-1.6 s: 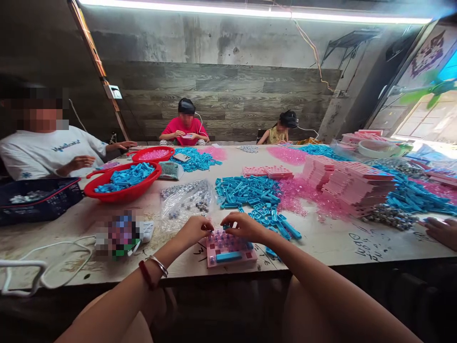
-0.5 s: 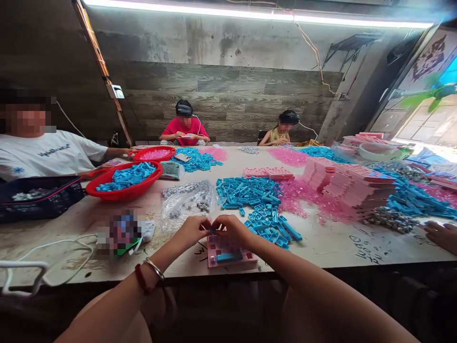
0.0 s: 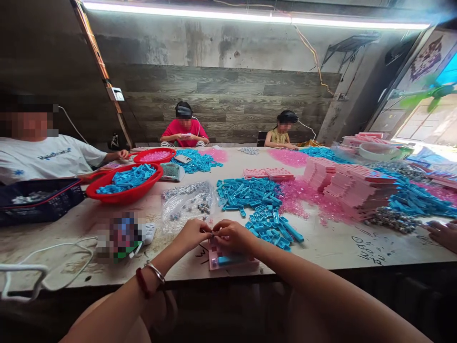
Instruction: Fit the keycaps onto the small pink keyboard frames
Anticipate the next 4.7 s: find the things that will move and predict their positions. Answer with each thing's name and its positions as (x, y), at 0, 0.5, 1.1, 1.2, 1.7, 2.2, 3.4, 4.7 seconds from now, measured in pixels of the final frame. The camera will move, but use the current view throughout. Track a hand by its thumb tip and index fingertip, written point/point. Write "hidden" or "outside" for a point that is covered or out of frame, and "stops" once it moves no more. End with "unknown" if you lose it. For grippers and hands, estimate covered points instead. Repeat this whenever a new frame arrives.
left hand: (211, 235)/(213, 237) (214, 237)/(213, 235) (216, 239)/(213, 237) (215, 238)/(212, 236) (203, 225)/(204, 223) (114, 214)/(116, 213) (213, 234)/(215, 235) (214, 235)/(214, 236)

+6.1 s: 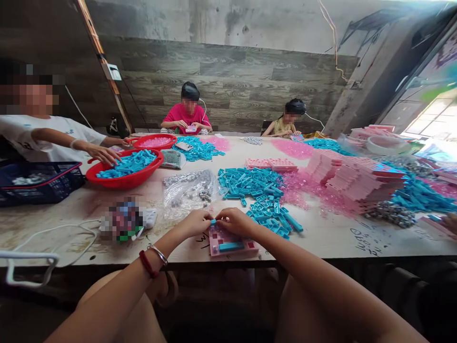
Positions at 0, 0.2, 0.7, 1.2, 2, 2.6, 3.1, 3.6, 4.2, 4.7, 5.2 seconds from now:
small pink keyboard frame: (233, 242) (233, 242) (233, 242) (229, 236) (232, 232) (224, 235) (224, 235) (217, 250) (205, 252) (214, 253) (214, 253)
small blue keycap: (214, 223) (214, 224) (214, 225) hidden hidden (204, 222) (204, 222) hidden hidden hidden hidden
small blue keycap: hidden hidden hidden hidden (249, 200) (244, 202) (237, 215) (237, 213) (234, 209) (241, 209) (243, 209)
left hand: (208, 224)/(214, 225) (213, 224)/(214, 226) (215, 225)/(216, 226) (220, 220)/(214, 224) (221, 219)/(213, 220) (204, 205)/(203, 209) (203, 208)/(207, 212) (227, 221)/(231, 218) (227, 227)/(227, 226) (225, 225)/(228, 231) (223, 226)/(224, 231)
right hand: (218, 223)/(215, 223) (218, 223)/(214, 225) (227, 223)/(226, 225) (226, 217)/(225, 218) (248, 200)/(246, 198) (244, 205)/(241, 205) (237, 214)/(231, 210) (237, 216)/(233, 212) (240, 214)/(237, 209) (240, 213)/(238, 208) (243, 212)/(241, 207)

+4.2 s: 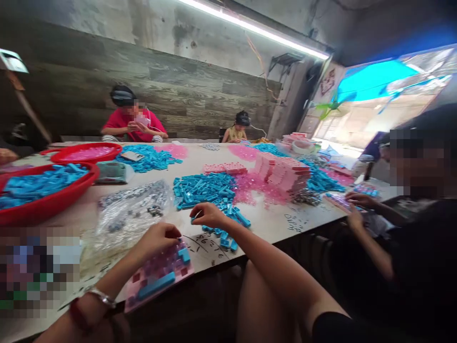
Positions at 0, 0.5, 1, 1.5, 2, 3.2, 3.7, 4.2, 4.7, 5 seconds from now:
small pink keyboard frame: (159, 275) (169, 273) stops
small blue keycap: (193, 219) (201, 217) (204, 217) (203, 217) (203, 218) (205, 213) (186, 236) (185, 239) stops
left hand: (186, 240)/(188, 238) (183, 238)/(188, 244) (182, 240)/(183, 245) (181, 239)/(185, 245) (184, 239)/(190, 242) (184, 238)/(189, 238) (180, 243)/(186, 239) (182, 243)/(188, 242) (184, 243)/(186, 247) (186, 242)/(185, 247)
right hand: (200, 223)/(197, 218) (201, 222)/(198, 217) (204, 220)/(202, 215) (204, 220)/(202, 216) (205, 220)/(202, 215) (205, 217)/(204, 211) (190, 239)/(189, 237) (193, 240)/(187, 242) (190, 243)/(186, 245) (190, 243)/(189, 245)

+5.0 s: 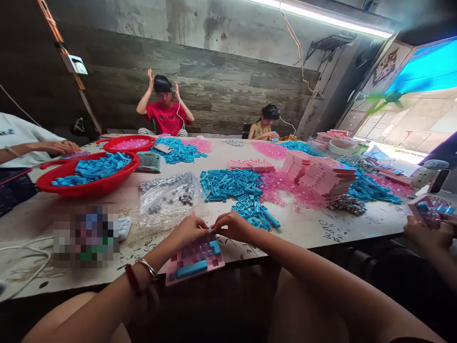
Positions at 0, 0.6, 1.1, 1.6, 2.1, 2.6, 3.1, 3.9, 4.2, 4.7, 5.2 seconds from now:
small blue keycap: (211, 231) (207, 232) (204, 234) (197, 235) (195, 236) (196, 236) (195, 236) (196, 235) (195, 234) (200, 235) (201, 235)
left hand: (209, 232)/(208, 237) (209, 233)/(209, 237) (206, 229)/(207, 229) (94, 208)/(93, 214) (101, 209)/(96, 214) (97, 218)/(96, 212) (84, 233)/(93, 212) (127, 206)/(133, 196) (198, 233)/(202, 230) (206, 233)/(204, 239) (202, 235)/(204, 235)
right hand: (213, 233)/(212, 235) (212, 234)/(212, 237) (212, 233)/(211, 237) (207, 233)/(204, 236) stops

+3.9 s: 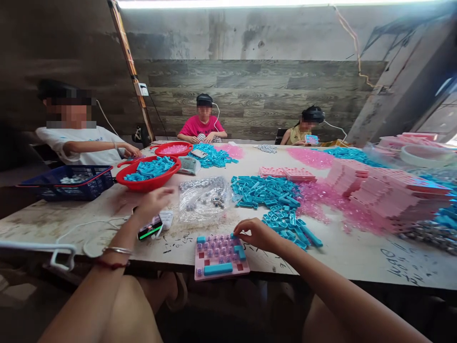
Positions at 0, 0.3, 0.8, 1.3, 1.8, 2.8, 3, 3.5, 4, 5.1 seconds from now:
small blue keycap: (233, 235) (232, 234) (236, 236) (235, 237) (236, 237) (247, 224) stops
small blue keycap: hidden hidden hidden hidden hidden hidden hidden (256, 209) (237, 215) (231, 237)
left hand: (174, 201)/(177, 193) (230, 235)/(233, 233) (237, 236)/(234, 242) (233, 238)/(235, 238) (233, 237)/(234, 240) (229, 233)/(233, 235) (234, 224)/(238, 222) (205, 208)/(211, 202) (214, 212)/(216, 218) (215, 240)/(222, 244)
right hand: (239, 236)/(234, 239) (237, 237)/(234, 239) (237, 238)/(235, 239) (237, 238)/(236, 240) (237, 237)/(235, 241) (243, 224)/(236, 225) (257, 209)/(250, 204) (257, 210)/(252, 208) (239, 220)/(232, 214) (234, 240)/(225, 241)

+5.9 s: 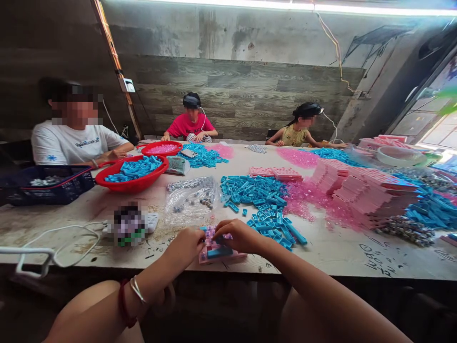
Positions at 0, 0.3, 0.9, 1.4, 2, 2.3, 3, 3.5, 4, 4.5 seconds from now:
small blue keycap: (216, 239) (216, 239) (203, 235) (202, 238) (202, 237) (203, 237) (202, 236) (202, 236) (203, 241) (203, 241)
left hand: (203, 242)/(206, 246) (203, 242)/(205, 247) (204, 240)/(204, 238) (203, 239)/(203, 238) (200, 240)/(204, 241) (200, 240)/(204, 243) (201, 239)/(202, 248) (201, 242)/(205, 249) (189, 213)/(195, 211) (180, 211)/(186, 210)
right hand: (218, 242)/(211, 243) (219, 241)/(211, 243) (205, 242)/(205, 239) (209, 241)/(204, 242) (207, 243)/(205, 240) (205, 243)/(204, 243) (205, 244)/(209, 246) (205, 243)/(208, 248) (241, 211)/(235, 204) (238, 214)/(237, 215)

